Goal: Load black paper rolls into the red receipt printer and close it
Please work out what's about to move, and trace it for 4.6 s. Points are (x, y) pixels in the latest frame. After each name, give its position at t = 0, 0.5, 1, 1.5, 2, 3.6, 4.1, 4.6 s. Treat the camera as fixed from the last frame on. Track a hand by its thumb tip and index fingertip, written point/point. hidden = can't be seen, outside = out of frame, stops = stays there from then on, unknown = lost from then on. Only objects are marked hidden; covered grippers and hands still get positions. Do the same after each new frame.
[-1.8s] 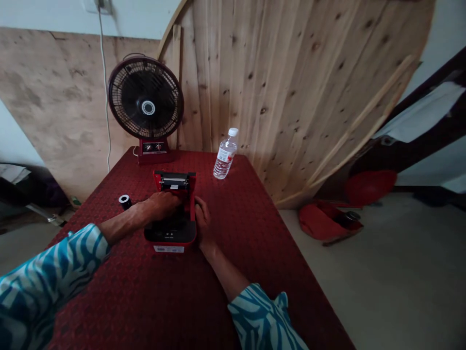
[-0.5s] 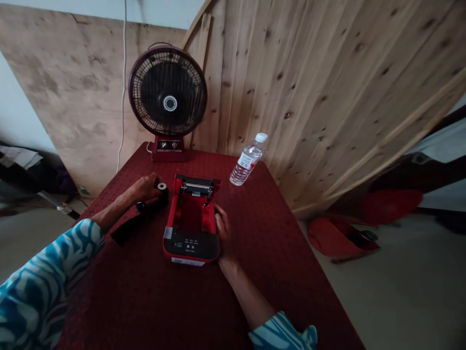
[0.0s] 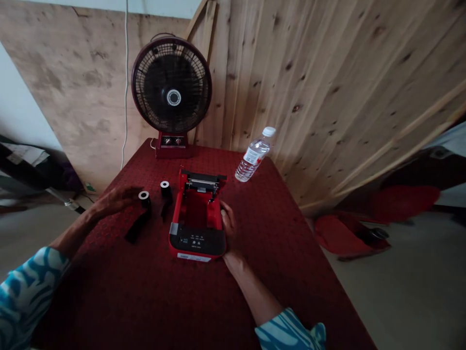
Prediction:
black paper roll: (145, 201) (144, 205) (197, 210) (197, 212) (200, 217) hidden hidden hidden
left hand: (141, 199)/(143, 190) (141, 207)/(147, 197) (196, 215)/(202, 208) (198, 214)/(202, 211) (192, 232)/(196, 231) (175, 237)/(184, 217) (171, 219)/(173, 203) (175, 221)/(176, 201)

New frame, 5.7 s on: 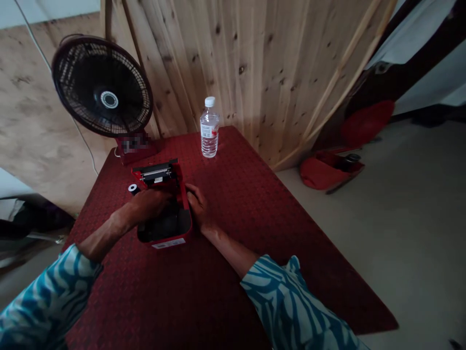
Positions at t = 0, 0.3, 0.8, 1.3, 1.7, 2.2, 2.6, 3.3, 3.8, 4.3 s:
black paper roll: (134, 191) (134, 191) (134, 191) (134, 191) (135, 193) (124, 201) (167, 200) (167, 204) stops
black paper roll: (165, 201) (166, 200) (90, 183) (124, 200) stops
left hand: (165, 201)/(172, 202) (167, 206)/(172, 203) (92, 186)/(90, 169) (126, 199)/(125, 193) (135, 191)/(136, 186) (123, 202)/(126, 191) (168, 203)/(171, 198) (158, 227)/(160, 217) (159, 234)/(165, 228) (159, 239)/(161, 229)
right hand: (188, 193)/(183, 185) (188, 193)/(183, 184) (189, 194)/(184, 186) (189, 193)/(185, 186) (189, 192)/(184, 186) (189, 192)/(184, 186) (188, 192)/(182, 185) (189, 192)/(184, 185) (189, 195)/(185, 187) (187, 166)/(177, 174)

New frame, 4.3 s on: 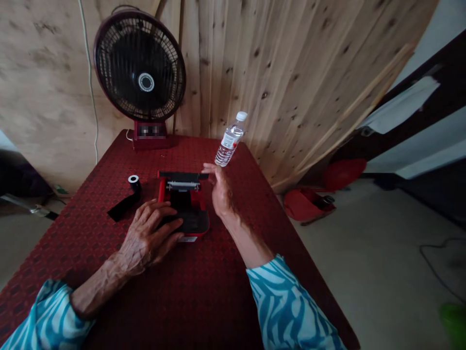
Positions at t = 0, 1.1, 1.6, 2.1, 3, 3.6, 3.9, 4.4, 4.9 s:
black paper roll: (181, 201) (181, 201) (181, 201) (181, 201) (182, 196) (189, 196) (147, 163) (152, 172) (152, 173)
left hand: (177, 231)/(182, 222) (156, 207)/(156, 195) unknown
right hand: (218, 168)/(201, 172) (208, 198)/(203, 188) stops

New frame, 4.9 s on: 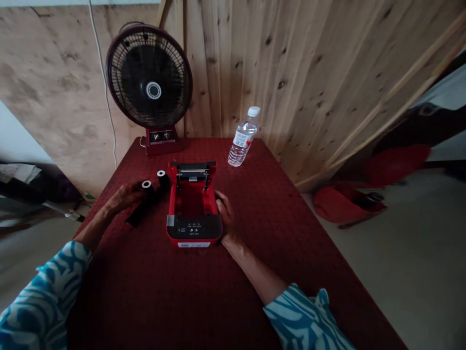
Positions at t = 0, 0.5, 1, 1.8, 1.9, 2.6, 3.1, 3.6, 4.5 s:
black paper roll: (148, 190) (143, 190) (194, 200) (197, 206) (196, 205) hidden hidden hidden hidden
left hand: (148, 191)/(149, 185) (143, 196)/(145, 183) (190, 204)/(196, 197) (187, 221)/(192, 218) (186, 223)/(192, 221) (182, 235)/(185, 233) (165, 215)/(176, 209) (164, 218)/(177, 212) (169, 211)/(170, 194)
right hand: (217, 201)/(212, 192) (217, 200)/(212, 191) (217, 199)/(211, 190) (217, 200)/(211, 191) (217, 201)/(211, 191) (222, 189)/(215, 195) (216, 197)/(214, 196) stops

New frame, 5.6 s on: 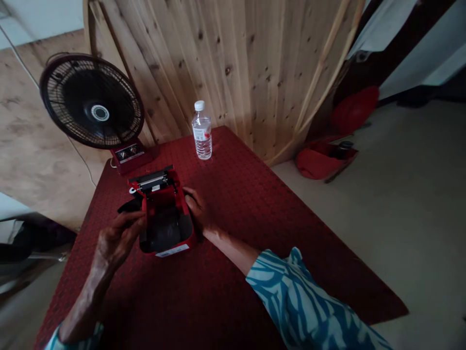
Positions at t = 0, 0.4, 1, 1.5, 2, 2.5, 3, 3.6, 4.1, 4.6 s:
red receipt printer: (164, 216) (162, 218) (165, 213) (174, 217) (182, 216) (187, 216) (182, 216) (172, 216) (169, 218) (166, 218)
black paper roll: (134, 193) (134, 193) (134, 193) (134, 193) (134, 193) (134, 193) (134, 193) (102, 208) (168, 211) (166, 210)
black paper roll: (165, 213) (165, 209) (139, 213) (95, 217) (116, 210) (116, 212) hidden hidden (112, 210) (112, 210)
left hand: (147, 220)/(148, 213) (166, 207)/(171, 208) (139, 222)/(142, 203) (100, 220)/(94, 209) (124, 211)/(118, 208) (124, 211)/(121, 209) (126, 200)/(129, 193) (103, 208)/(104, 199) (167, 218)/(173, 206) (168, 213)/(172, 207)
right hand: (187, 197)/(180, 189) (186, 196)/(180, 189) (187, 196)/(181, 189) (187, 197)/(183, 192) (190, 198)/(188, 194) (194, 198)/(193, 194) (191, 198)/(189, 194) (187, 198)/(183, 193) stops

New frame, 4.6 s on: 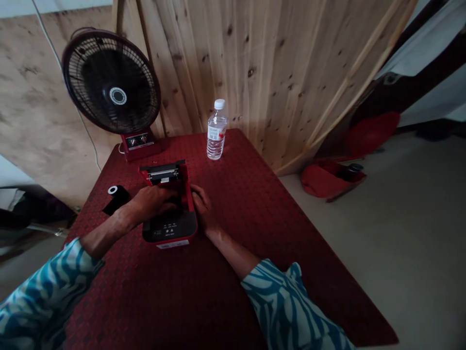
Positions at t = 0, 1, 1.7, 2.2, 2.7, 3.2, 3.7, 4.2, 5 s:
left hand: (171, 206)/(176, 201) (165, 232)/(170, 227) (151, 236)/(154, 216) (144, 226)/(153, 215) (144, 212)/(148, 202) (139, 209)/(149, 202) (148, 218)/(150, 202) (149, 219)/(150, 202) (166, 202)/(174, 201)
right hand: (193, 193)/(187, 186) (193, 168)/(185, 164) (190, 196)/(186, 191) (193, 198)/(188, 187) unknown

